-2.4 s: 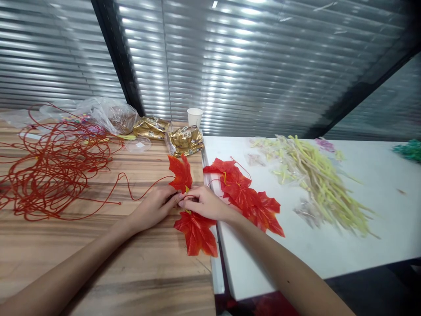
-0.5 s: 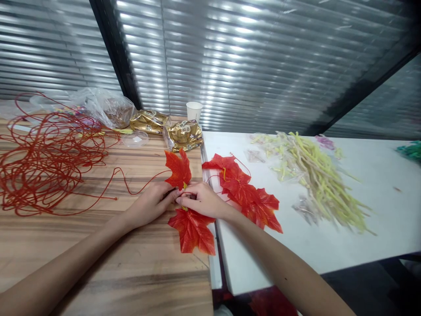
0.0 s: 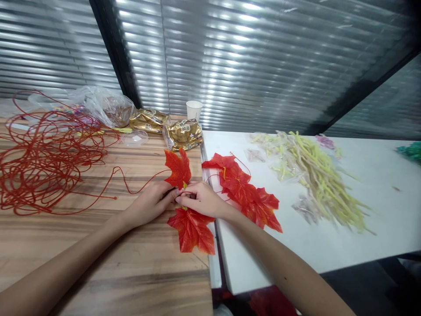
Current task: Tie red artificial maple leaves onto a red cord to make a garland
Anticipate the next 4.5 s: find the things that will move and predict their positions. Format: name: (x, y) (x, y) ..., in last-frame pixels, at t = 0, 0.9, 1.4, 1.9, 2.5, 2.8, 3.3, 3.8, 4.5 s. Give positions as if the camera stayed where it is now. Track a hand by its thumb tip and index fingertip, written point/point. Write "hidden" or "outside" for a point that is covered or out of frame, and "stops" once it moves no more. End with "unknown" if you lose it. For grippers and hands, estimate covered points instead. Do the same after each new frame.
red two-leaf maple sprig: (185, 201) (184, 197) (183, 197) (185, 199) (183, 198) (181, 196) (176, 203) (178, 201) (186, 208)
long tangled red cord: (45, 161) (42, 160) (37, 161) (35, 162) (22, 160) (9, 162) outside (2, 159) (8, 165)
left hand: (181, 192)/(175, 203) (181, 187)/(174, 199) (179, 185)/(175, 196) (181, 189)/(175, 199) (179, 189)/(173, 201) (178, 186)/(173, 196) (177, 191)/(176, 195) (180, 192)/(177, 191) (181, 197)/(177, 195)
right hand: (179, 199)/(190, 207) (178, 196)/(189, 204) (178, 189)/(188, 201) (180, 194)/(185, 203) (179, 196)/(189, 204) (182, 189)/(185, 197) (176, 195)/(179, 204) (178, 198)/(192, 202) (178, 200)/(189, 208)

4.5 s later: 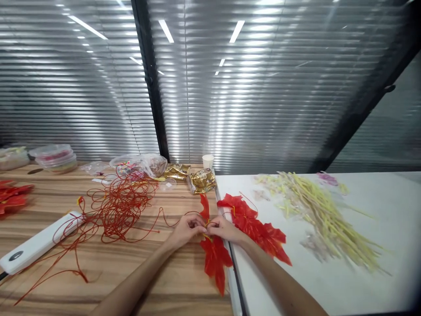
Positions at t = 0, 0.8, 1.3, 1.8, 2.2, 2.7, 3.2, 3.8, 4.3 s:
red two-leaf maple sprig: (210, 239) (195, 226) (202, 219) (207, 226) (201, 221) (202, 223) (204, 221) (206, 226) (209, 231)
long tangled red cord: (123, 206) (128, 208) (129, 205) (131, 202) (132, 204) (133, 203) (134, 203) stops
left hand: (206, 229)/(203, 228) (201, 219)/(200, 217) (199, 215)/(199, 212) (203, 224)/(202, 214) (203, 219)/(203, 217) (205, 219)/(204, 215) (206, 219)/(205, 213) (210, 223)/(209, 218) (210, 228)/(209, 221)
right hand: (205, 231)/(212, 238) (208, 221)/(210, 231) (210, 214)/(211, 224) (211, 213)/(208, 222) (207, 219)/(204, 224) (214, 211)/(210, 218) (223, 206)/(225, 215) (211, 222)/(213, 231) (213, 228)/(219, 238)

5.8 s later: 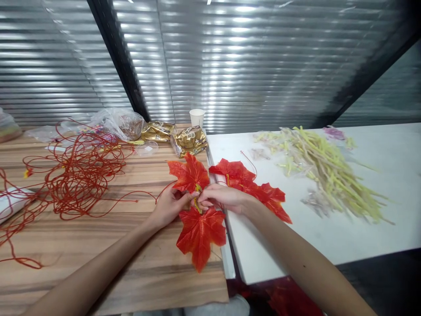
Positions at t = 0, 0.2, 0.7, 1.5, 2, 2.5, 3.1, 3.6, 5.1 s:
red two-leaf maple sprig: (197, 207) (198, 206) (198, 207) (186, 202) (186, 196) (195, 201) (197, 203) stops
long tangled red cord: (82, 174) (79, 174) (80, 176) (57, 172) (71, 172) (79, 174) (80, 174) (84, 174) (84, 174)
left hand: (200, 193)/(194, 197) (202, 193)/(193, 199) (200, 194)/(193, 199) (192, 191)/(188, 189) (189, 188)/(185, 188) (194, 190)/(188, 190) stops
right hand: (201, 202)/(212, 204) (201, 201)/(212, 203) (201, 199)/(212, 201) (195, 194)/(201, 202) (194, 192)/(203, 200) (195, 195)/(207, 204) (197, 194)/(209, 201) (197, 196)/(210, 202) (194, 192)/(204, 200)

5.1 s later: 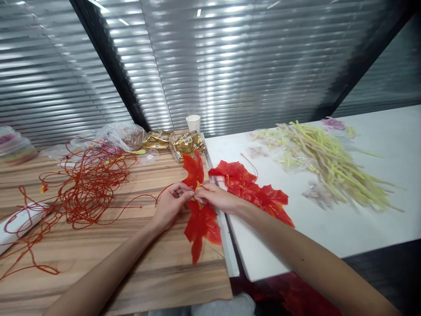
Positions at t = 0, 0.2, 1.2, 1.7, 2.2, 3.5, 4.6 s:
red two-leaf maple sprig: (199, 204) (197, 203) (201, 206) (209, 215) (210, 206) (208, 172) (201, 189)
long tangled red cord: (91, 184) (88, 185) (67, 187) (65, 189) (60, 190) (76, 194) (80, 199)
left hand: (193, 192)/(189, 193) (192, 188)/(188, 195) (189, 193)/(192, 202) (191, 200)/(193, 206) (192, 199)/(196, 205) (158, 171)/(162, 173) (192, 189)/(192, 194)
right hand: (193, 193)/(203, 201) (189, 193)/(199, 201) (187, 191)/(193, 206) (190, 203)/(192, 207) (194, 209)/(195, 207) (234, 152)/(233, 153) (207, 174)/(201, 174)

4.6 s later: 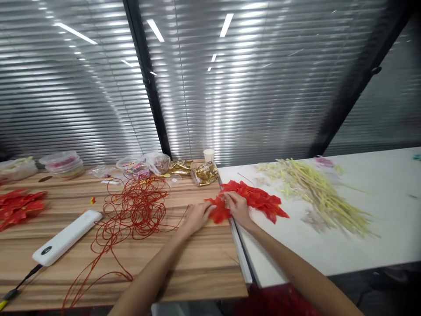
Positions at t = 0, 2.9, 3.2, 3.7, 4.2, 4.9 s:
red two-leaf maple sprig: (220, 209) hidden (307, 192) (256, 273) (256, 273) (296, 208)
long tangled red cord: (139, 207) (126, 205) (144, 218) (146, 224) (143, 217) (114, 207)
strung red maple leaves: (258, 199) hidden (294, 223) (280, 225) (280, 225) (276, 219)
left hand: (214, 207)/(213, 213) (121, 206)/(124, 202) (146, 189)/(149, 195) (171, 216)/(168, 217) (161, 216)/(164, 203) (94, 202)/(97, 201)

